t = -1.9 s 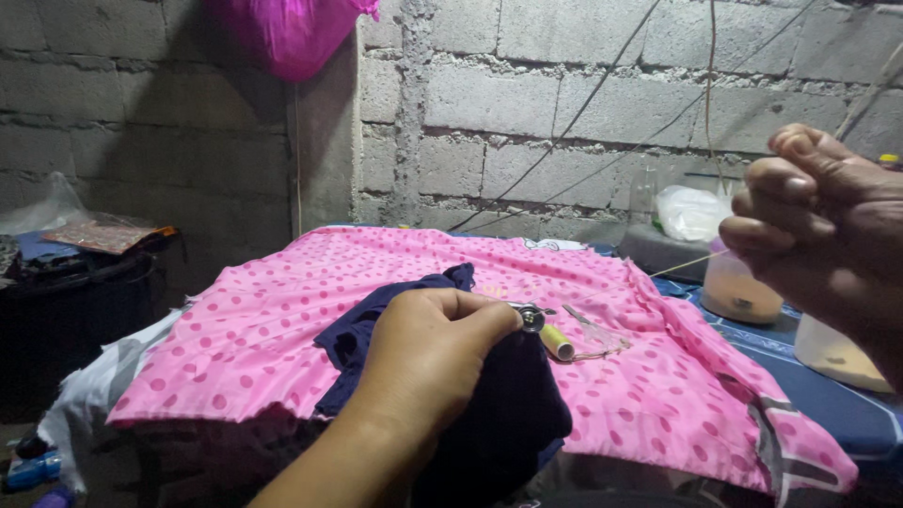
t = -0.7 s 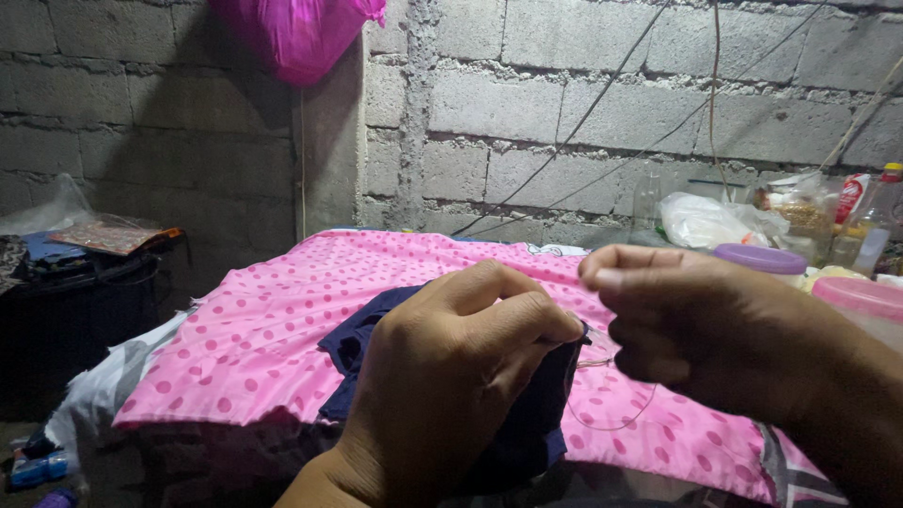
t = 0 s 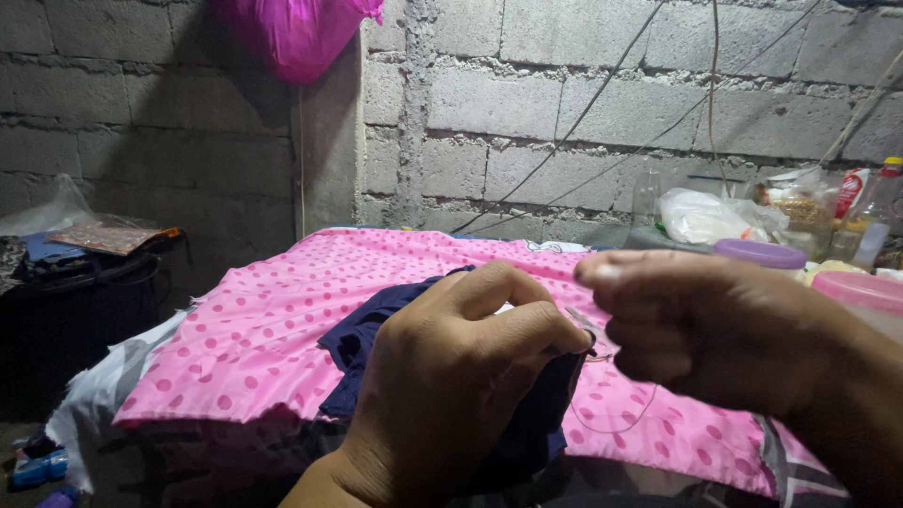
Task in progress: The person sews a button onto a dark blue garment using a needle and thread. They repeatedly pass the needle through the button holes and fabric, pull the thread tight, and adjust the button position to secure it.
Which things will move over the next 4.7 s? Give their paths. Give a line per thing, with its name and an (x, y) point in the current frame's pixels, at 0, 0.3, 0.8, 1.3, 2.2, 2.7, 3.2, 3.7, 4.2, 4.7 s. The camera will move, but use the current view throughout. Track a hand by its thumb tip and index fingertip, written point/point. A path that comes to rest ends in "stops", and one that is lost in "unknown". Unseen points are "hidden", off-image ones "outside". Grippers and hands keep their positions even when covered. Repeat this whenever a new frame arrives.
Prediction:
dark blue garment: (531, 412) (531, 414) (533, 417) (519, 395) (530, 398) (513, 388) (507, 386) (500, 381) (503, 386) (506, 388)
small dark button: (588, 339) (590, 339) (583, 332) (563, 319) (575, 319) (544, 293) (538, 290) (521, 290) (544, 301) (545, 296)
needle with yellow thread: (580, 284) (574, 318) (607, 263) (656, 335) (610, 259) (583, 280) (588, 301) (616, 303) (644, 363) (643, 279)
left hand: (561, 342)/(571, 341) (562, 343)/(572, 342) (558, 345)/(560, 344) (532, 318)/(528, 310) (553, 329)/(566, 298) (527, 300)/(556, 284) (523, 293)/(554, 278) (507, 294)/(536, 283) (528, 297)/(554, 306) (529, 291)/(559, 294)
right hand: (612, 270)/(601, 285) (600, 319)/(574, 322) (643, 259)/(638, 266) (682, 341)/(685, 341) (627, 249)/(647, 267) (627, 273)/(597, 281) (608, 290)/(593, 296) (638, 295)/(627, 297) (666, 364)/(665, 346) (694, 266)/(675, 274)

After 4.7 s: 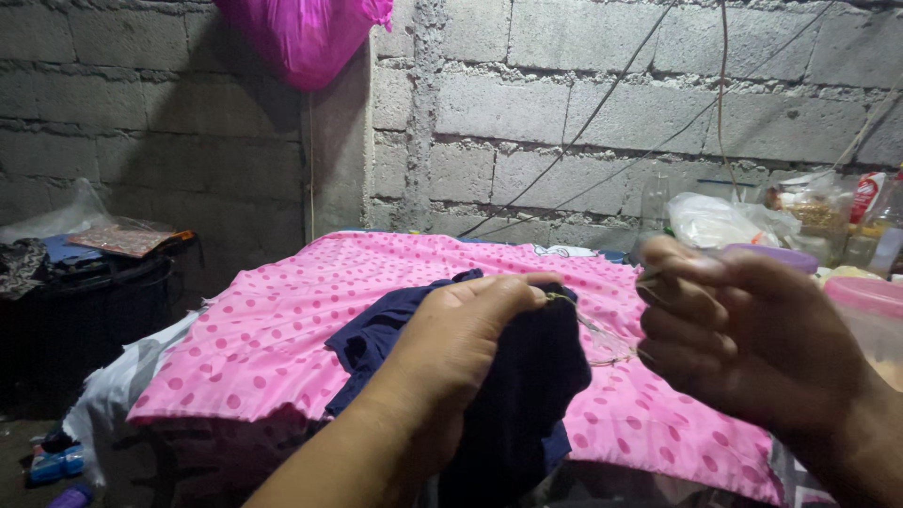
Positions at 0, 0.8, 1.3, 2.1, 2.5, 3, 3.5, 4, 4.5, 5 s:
dark blue garment: (511, 388) (478, 388) (472, 386) (500, 392) (492, 393) (485, 390) (492, 393) (497, 393) stops
small dark button: (550, 296) (466, 313) (461, 296) (533, 303) (513, 304) (491, 310) (509, 310) (535, 316) stops
needle with yellow thread: (649, 279) (760, 214) (724, 239) (572, 288) (590, 266) (686, 227) (684, 316) (590, 323) (561, 328) (553, 319)
left hand: (533, 292)/(564, 294) (457, 306)/(451, 297) (449, 293)/(456, 287) (515, 300)/(517, 313) (498, 299)/(503, 313) (475, 306)/(479, 318) (492, 306)/(508, 301) (518, 308)/(528, 321) (514, 319)/(530, 323) (519, 311)/(532, 328)
right hand: (701, 266)/(682, 274) (786, 207)/(771, 214) (723, 238)/(726, 243) (591, 280)/(598, 297) (612, 267)/(618, 271) (722, 218)/(716, 235) (709, 322)/(673, 285) (610, 309)/(614, 304) (592, 318)/(586, 322) (570, 322)/(562, 315)

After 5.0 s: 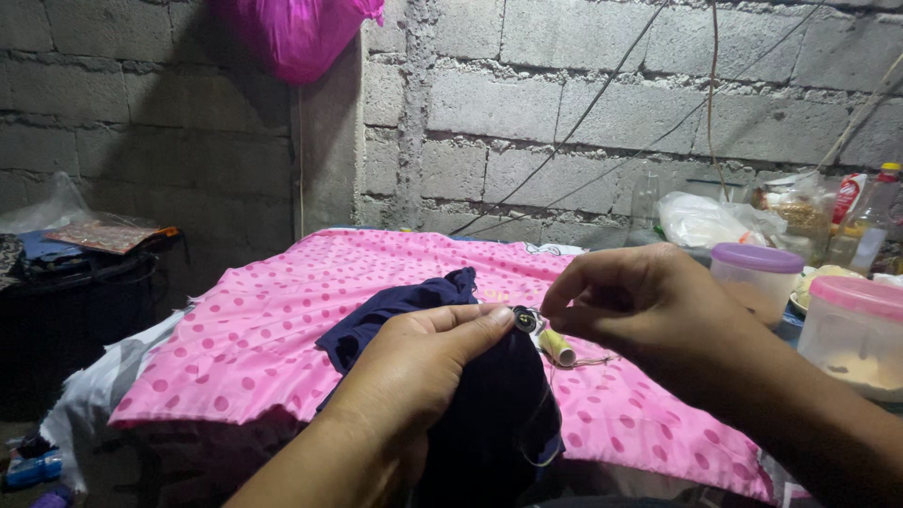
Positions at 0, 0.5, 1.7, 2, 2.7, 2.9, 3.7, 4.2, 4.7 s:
dark blue garment: (487, 398) (487, 396) (502, 404) (506, 406) (528, 403) (531, 408) (518, 406) (506, 393) (507, 398)
small dark button: (523, 319) (527, 318) (532, 320) (530, 319) (565, 326) (576, 331) (563, 309) (537, 302) (542, 301)
needle with yellow thread: (542, 317) (542, 318) (538, 328) (544, 327) (575, 321) (587, 325) (646, 266) (649, 245) (566, 312)
left hand: (507, 310)/(521, 327) (510, 310)/(517, 322) (526, 320)/(534, 328) (514, 315)/(517, 321) (547, 326)/(554, 314) (563, 326)/(576, 313) (552, 308)/(566, 302) (523, 306)/(541, 307) (530, 301)/(552, 304)
right hand: (558, 321)/(551, 314) (550, 330)/(556, 331) (530, 344)/(543, 346) (548, 341)/(555, 346) (593, 303)/(553, 316) (593, 314)/(546, 310) (688, 264)/(667, 269) (689, 247)/(666, 254) (578, 320)/(557, 330)

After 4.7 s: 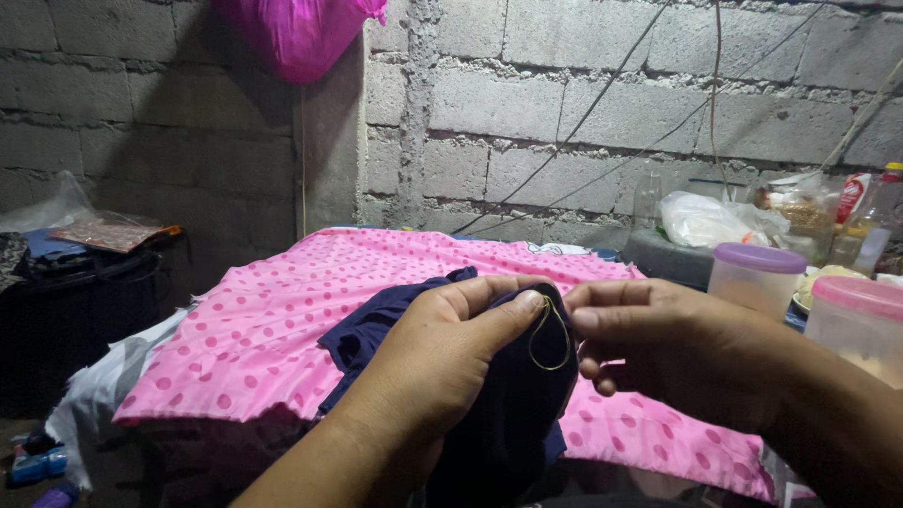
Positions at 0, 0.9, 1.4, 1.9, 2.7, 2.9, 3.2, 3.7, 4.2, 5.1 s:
dark blue garment: (511, 395) (516, 394) (521, 390) (520, 387) (462, 385) (440, 382) (440, 385) (462, 390) (485, 392) (493, 396)
small dark button: (546, 299) (566, 304) (567, 296) (566, 300) (438, 269) (394, 270) (392, 283) (472, 295) (533, 293) (540, 312)
needle with yellow thread: (570, 310) (620, 313) (638, 341) (636, 347) (640, 359) (667, 359) (709, 314) (692, 247) (572, 317) (559, 299)
left hand: (534, 299)/(556, 302) (549, 308)/(570, 313) (552, 299)/(574, 302) (549, 306)/(573, 308) (432, 273)/(448, 288) (389, 271)/(409, 284) (383, 282)/(400, 286) (457, 290)/(474, 302) (516, 288)/(532, 307) (533, 302)/(551, 305)
right hand: (582, 319)/(561, 328) (625, 320)/(635, 323) (641, 345)/(645, 345) (640, 351)/(642, 351) (647, 370)/(633, 360) (674, 365)/(670, 361) (733, 313)/(709, 309) (717, 252)/(694, 236) (600, 320)/(575, 301) (577, 294)/(565, 294)

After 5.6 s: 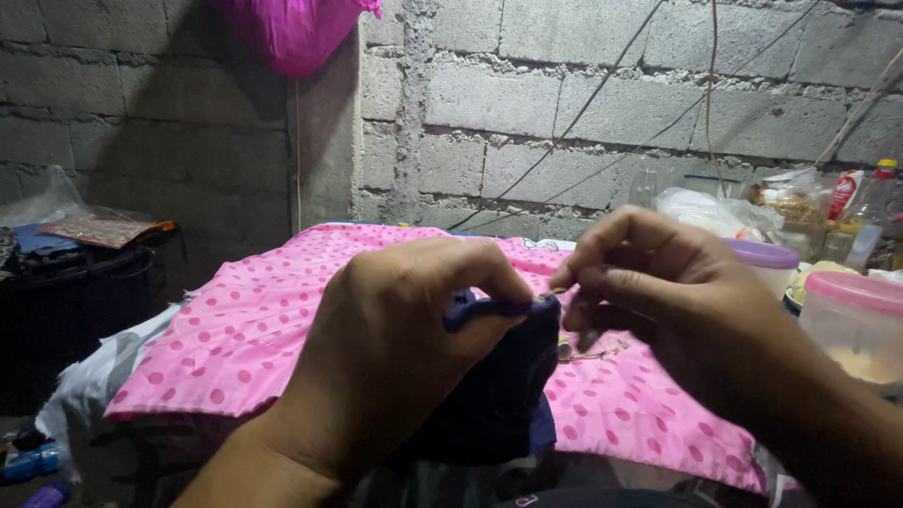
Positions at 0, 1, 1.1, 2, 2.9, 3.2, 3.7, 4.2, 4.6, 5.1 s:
dark blue garment: (494, 392) (495, 402) (498, 401) (498, 398) (490, 389) (490, 393) (498, 391) (468, 380) stops
small dark button: (547, 301) (555, 304) (558, 308) (559, 318) (535, 312) (546, 310) (564, 307) (488, 315) (507, 293) (497, 294)
needle with yellow thread: (557, 291) (563, 291) (563, 293) (560, 311) (542, 308) (534, 309) (572, 284) (706, 174) (556, 278) (594, 273)
left hand: (522, 322)/(504, 301) (527, 322)/(509, 301) (531, 322)/(513, 298) (537, 331)/(538, 308) (518, 323)/(530, 344) (523, 321)/(541, 342) (544, 305)/(554, 332) (475, 315)/(488, 335) (496, 287)/(502, 311) (490, 285)/(495, 314)
right hand: (592, 278)/(580, 276) (584, 295)/(577, 292) (584, 297)/(576, 294) (575, 321)/(569, 312) (556, 312)/(548, 305) (546, 320)/(544, 308) (576, 272)/(576, 277) (744, 147)/(734, 149) (586, 285)/(577, 287) (594, 284)/(602, 284)

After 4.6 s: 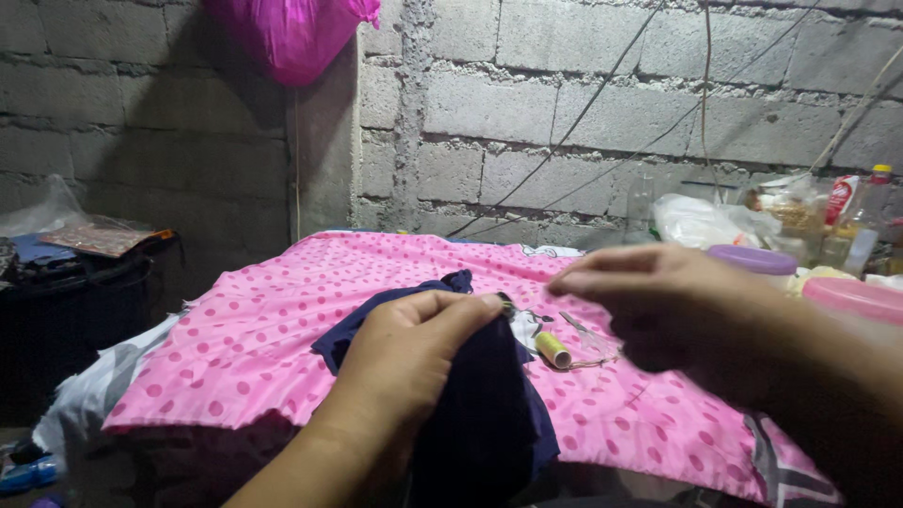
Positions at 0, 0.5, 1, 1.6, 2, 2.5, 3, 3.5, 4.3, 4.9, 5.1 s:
dark blue garment: (477, 392) (472, 392) (469, 390) (472, 397) (477, 400) (487, 399) (496, 415) (500, 417) (525, 421) (391, 348) (398, 349)
small dark button: (504, 305) (494, 305) (482, 307) (515, 313) (518, 312) (526, 316) (531, 322) (536, 328) (578, 346) (626, 385) (599, 344)
needle with yellow thread: (553, 288) (591, 283) (650, 269) (573, 312) (541, 308) (536, 315) (537, 331) (540, 334) (579, 331) (580, 295) (629, 297)
left hand: (492, 299)/(499, 322) (486, 297)/(492, 326) (469, 302)/(480, 327) (501, 306)/(509, 324) (507, 302)/(515, 323) (512, 314)/(517, 320) (528, 335)/(523, 338) (535, 328)/(533, 326) (553, 351)/(559, 331) (607, 382)/(616, 367) (567, 351)/(574, 338)
right hand: (583, 295)/(574, 297) (590, 295)/(599, 294) (667, 279)/(677, 280) (595, 314)/(588, 290) (567, 325)/(557, 308) (546, 336)/(546, 331) (530, 349)/(562, 354) (546, 351)/(563, 365) (586, 316)/(562, 327) (593, 300)/(570, 308) (669, 290)/(644, 288)

